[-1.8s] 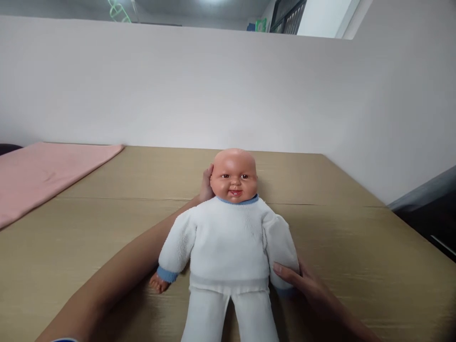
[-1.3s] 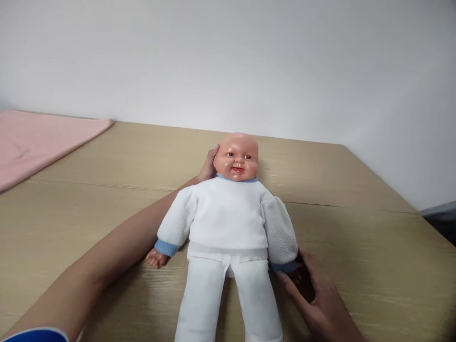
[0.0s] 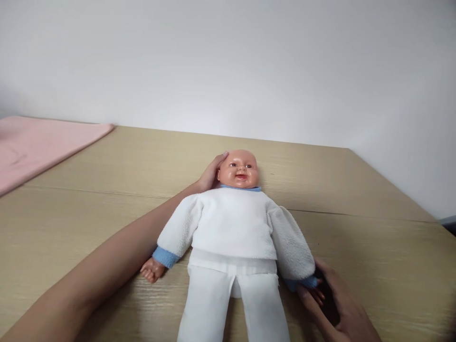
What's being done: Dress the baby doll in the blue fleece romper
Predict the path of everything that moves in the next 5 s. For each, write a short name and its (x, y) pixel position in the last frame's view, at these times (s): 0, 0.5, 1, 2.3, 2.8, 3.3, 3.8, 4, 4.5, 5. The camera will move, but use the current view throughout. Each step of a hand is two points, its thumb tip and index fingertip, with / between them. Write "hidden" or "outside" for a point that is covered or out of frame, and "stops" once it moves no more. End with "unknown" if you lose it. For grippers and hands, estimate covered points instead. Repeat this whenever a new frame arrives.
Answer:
baby doll in white outfit: (234, 247) (235, 247) (235, 248) (232, 229) (231, 248) stops
left hand: (229, 152)/(247, 165) (229, 152)/(247, 165) (231, 153)/(248, 166) (214, 160)/(223, 163) unknown
right hand: (302, 283)/(298, 260) (301, 282)/(298, 259) (301, 283)/(298, 259) (314, 284)/(318, 250) unknown

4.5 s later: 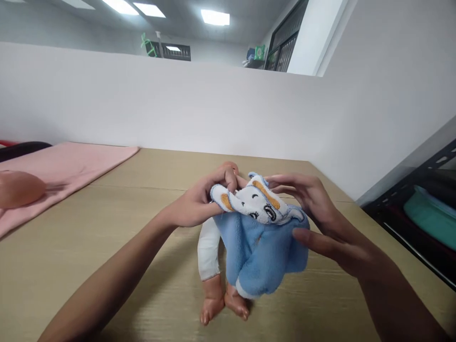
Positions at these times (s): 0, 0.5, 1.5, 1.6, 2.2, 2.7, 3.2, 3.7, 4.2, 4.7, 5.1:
blue fleece romper: (262, 237) (252, 210) (251, 218) (251, 217) (252, 214) (247, 220) (238, 215) (236, 209) (238, 204) (244, 261) (233, 316)
left hand: (240, 205)/(227, 199) (233, 195)/(238, 152) (238, 194)/(233, 188) (233, 187)/(232, 183) (237, 195)/(243, 188) (225, 226)/(231, 213) (202, 219)/(220, 198) (219, 172)/(219, 197) (234, 170)/(215, 193) (227, 236)/(224, 209) (205, 293)/(202, 272)
right hand: (283, 231)/(271, 183) (253, 196)/(255, 153) (257, 193)/(267, 172) (261, 191)/(265, 161) (255, 195)/(243, 180) (247, 195)/(234, 186) (249, 203)/(230, 193) (247, 213)/(228, 196) (247, 218)/(224, 188) (233, 241)/(220, 218) unknown

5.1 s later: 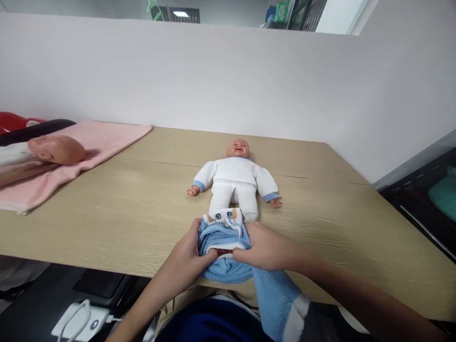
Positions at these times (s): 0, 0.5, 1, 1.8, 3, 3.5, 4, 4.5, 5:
blue fleece romper: (239, 264) (231, 262) (232, 259) (238, 242) (246, 241) (246, 236) (251, 234) (254, 230) (251, 227)
left hand: (216, 245)/(213, 231) (208, 260)/(210, 241) (213, 248)/(213, 230) (211, 225)/(212, 216) (252, 222)/(249, 208) (249, 220)/(251, 213) (254, 213)/(252, 211) (242, 227)/(249, 219) (251, 210)/(241, 210)

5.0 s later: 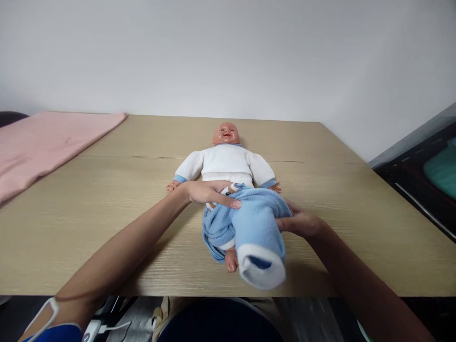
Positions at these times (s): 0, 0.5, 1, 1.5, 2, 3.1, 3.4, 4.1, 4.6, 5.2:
blue fleece romper: (246, 226) (242, 222) (246, 231) (248, 237) (245, 250) (244, 250) (244, 244) (241, 231) (238, 228) (232, 212)
left hand: (244, 208)/(233, 206) (233, 214)/(239, 214) (251, 227)/(247, 221) (259, 222)/(251, 215) (250, 239)/(249, 215) (254, 240)/(256, 213) (254, 238)/(258, 210) (261, 233)/(254, 219) (223, 232)/(211, 218) (206, 195)/(203, 192)

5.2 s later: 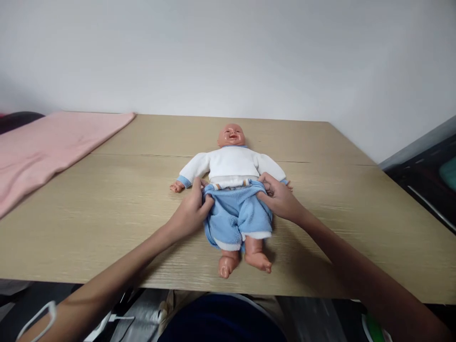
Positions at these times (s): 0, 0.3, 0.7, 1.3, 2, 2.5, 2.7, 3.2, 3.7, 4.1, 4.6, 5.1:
baby doll in white outfit: (234, 178) (234, 178) (233, 173) (237, 175) (236, 176) (237, 170) (239, 171) (240, 165) (236, 173) stops
blue fleece romper: (237, 212) (239, 210) (234, 198) (240, 201) (242, 202) (244, 194) (244, 195) (244, 187) (236, 192) stops
left hand: (212, 194)/(209, 191) (217, 189)/(215, 188) (213, 176)/(209, 177) (215, 186)/(212, 189) (212, 177)/(210, 183) (217, 169)/(217, 174) (216, 178)/(214, 182) (218, 167)/(219, 173) (206, 159)/(207, 167) (213, 159)/(210, 168) (204, 156)/(204, 163) (204, 158)/(203, 163)
right hand: (255, 192)/(260, 190) (253, 195)/(253, 188) (248, 172)/(254, 178) (261, 183)/(263, 190) (265, 179)/(263, 184) (257, 165)/(257, 172) (259, 175)/(260, 179) (262, 168)/(265, 182) (267, 168)/(270, 174) (258, 161)/(259, 168) (239, 153)/(237, 148) (196, 164)/(183, 162)

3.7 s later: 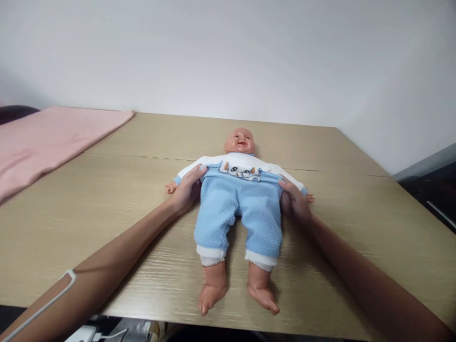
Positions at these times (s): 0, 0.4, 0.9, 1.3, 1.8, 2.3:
left hand: (207, 165)/(208, 173) (215, 165)/(211, 174) (205, 161)/(205, 168) (205, 164)/(203, 168) (205, 175)/(206, 174) (196, 171)/(197, 171)
right hand: (276, 177)/(277, 184) (264, 168)/(264, 175) (245, 159)/(242, 153) (196, 168)/(182, 166) (210, 151)/(199, 142) (220, 160)/(207, 161)

